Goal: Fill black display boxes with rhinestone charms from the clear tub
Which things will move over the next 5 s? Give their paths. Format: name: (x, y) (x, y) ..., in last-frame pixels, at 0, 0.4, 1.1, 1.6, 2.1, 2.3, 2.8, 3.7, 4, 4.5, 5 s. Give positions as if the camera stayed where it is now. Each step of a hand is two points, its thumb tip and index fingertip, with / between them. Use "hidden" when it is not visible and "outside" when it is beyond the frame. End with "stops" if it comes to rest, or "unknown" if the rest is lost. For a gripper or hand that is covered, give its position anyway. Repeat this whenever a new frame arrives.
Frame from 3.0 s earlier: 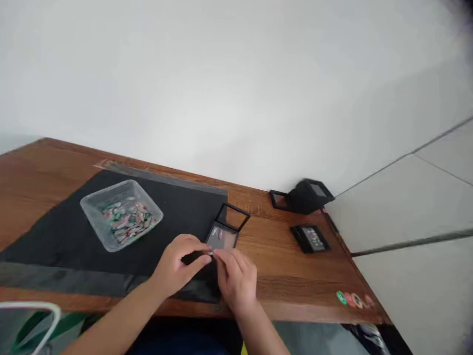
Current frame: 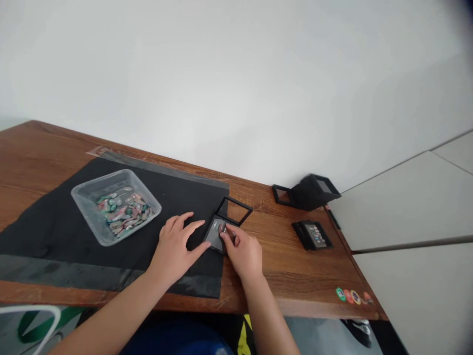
pale pink rhinestone charm: hidden hidden hidden (130, 190) (227, 239) (224, 245) (240, 232) (231, 233) (229, 230) (226, 230) hidden
left hand: (205, 239)/(204, 223) (201, 238)/(203, 227) (132, 202)/(136, 201) (128, 190)/(132, 188) (221, 241)/(226, 239) (223, 244)/(229, 243) (221, 238)/(223, 231) (209, 230)/(215, 220) (209, 230)/(216, 222) (210, 227)/(217, 218) (209, 228)/(220, 222)
right hand: (225, 233)/(226, 227) (225, 233)/(228, 226) (221, 237)/(230, 227) (226, 235)/(228, 233) (228, 252)/(225, 241) (229, 251)/(224, 247) (243, 238)/(239, 233) (229, 235)/(229, 237) (228, 235)/(230, 224) (228, 234)/(228, 228) (227, 235)/(226, 230)

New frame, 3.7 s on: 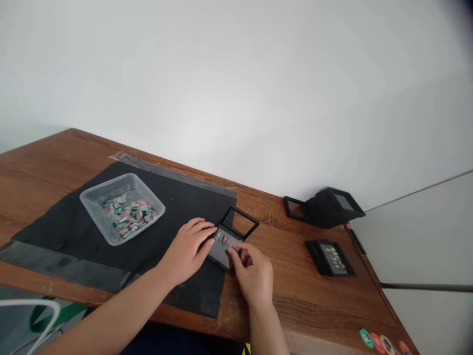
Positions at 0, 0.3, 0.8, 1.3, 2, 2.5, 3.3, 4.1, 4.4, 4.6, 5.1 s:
left hand: (212, 240)/(219, 230) (212, 241)/(220, 232) (213, 238)/(221, 228) (212, 238)/(224, 233) (211, 239)/(220, 230) (210, 240)/(213, 241) (191, 239)/(195, 233) (216, 253)/(227, 239) (218, 253)/(228, 241) (218, 253)/(229, 241) (219, 255)/(229, 245)
right hand: (232, 248)/(233, 250) (232, 248)/(235, 236) (231, 246)/(232, 240) (230, 248)/(230, 242) (232, 247)/(232, 241) (230, 250)/(232, 247) (230, 246)/(231, 248) (233, 248)/(225, 236) (233, 248)/(226, 237) stops

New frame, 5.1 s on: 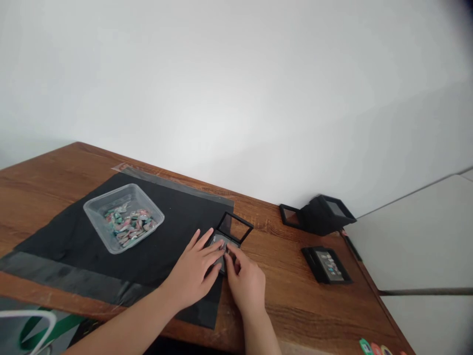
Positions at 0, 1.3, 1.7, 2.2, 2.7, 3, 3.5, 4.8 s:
left hand: (215, 263)/(226, 253) (209, 247)/(213, 237) (208, 246)/(214, 237) (203, 255)/(204, 229) unknown

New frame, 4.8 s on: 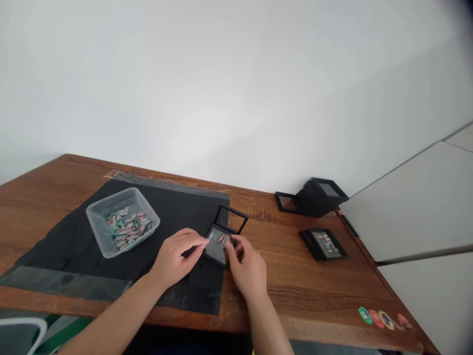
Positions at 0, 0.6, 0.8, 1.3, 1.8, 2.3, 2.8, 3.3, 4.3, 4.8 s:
small pale rhinestone charm: (207, 241) (212, 261) (209, 260) (214, 254) (217, 255) (211, 244) (212, 243) (211, 236) (207, 240) (208, 243)
left hand: (202, 244)/(209, 243) (208, 258)/(213, 259) (207, 257)/(211, 258) (209, 257)/(214, 249) (210, 258)/(218, 253) (206, 249)/(211, 244) (208, 250)/(214, 244) (208, 243)/(212, 238) (205, 239)/(203, 241) (207, 243)/(203, 247)
right hand: (229, 244)/(230, 240) (212, 267)/(210, 261) (212, 264)/(208, 261) (217, 257)/(213, 261) (214, 259)/(210, 264) (220, 254)/(216, 261) (214, 258)/(210, 266) stops

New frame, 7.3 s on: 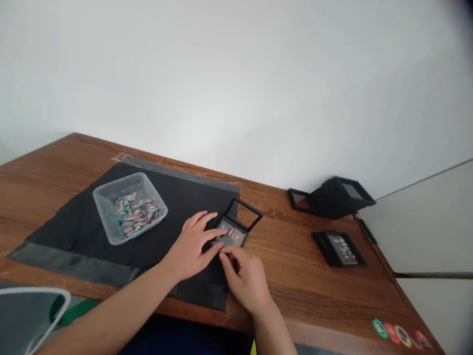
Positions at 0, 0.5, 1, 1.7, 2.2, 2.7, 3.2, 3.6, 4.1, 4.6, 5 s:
dark teal rhinestone charm: hidden hidden hidden hidden hidden hidden hidden hidden hidden (151, 205) (159, 199)
left hand: (218, 241)/(225, 231) (217, 242)/(222, 234) (215, 243)/(222, 235) (215, 241)/(221, 231) (216, 242)/(221, 228) (219, 240)/(219, 220) (155, 203)/(160, 200) (150, 215)/(153, 215) (150, 213)/(154, 211) (150, 205)/(152, 207) (157, 196)/(156, 197)

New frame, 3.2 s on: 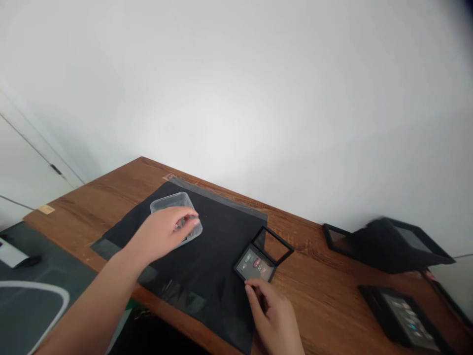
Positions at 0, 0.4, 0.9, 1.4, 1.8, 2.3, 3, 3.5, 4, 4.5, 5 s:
dark teal rhinestone charm: hidden hidden hidden (188, 222) (196, 218) (192, 212) (190, 213) (240, 255) (266, 286) (266, 287) (266, 291)
left hand: (195, 222)/(197, 220) (185, 232)/(188, 232) (186, 230)/(188, 228) (187, 223)/(188, 224) (196, 216)/(193, 216) (191, 211)/(190, 212) (187, 215)/(185, 211) (234, 256)/(232, 252) (262, 285)/(262, 281) (260, 287)/(266, 285) (259, 293)/(266, 292)
right hand: (249, 287)/(244, 289) (252, 287)/(244, 288) (252, 286)/(244, 288) (250, 287)/(245, 290) (250, 289)/(245, 292) (248, 292)/(241, 295) (248, 291)/(242, 292) (273, 301)/(269, 311) (274, 291)/(272, 286) (270, 288)/(267, 288) (268, 293)/(262, 287)

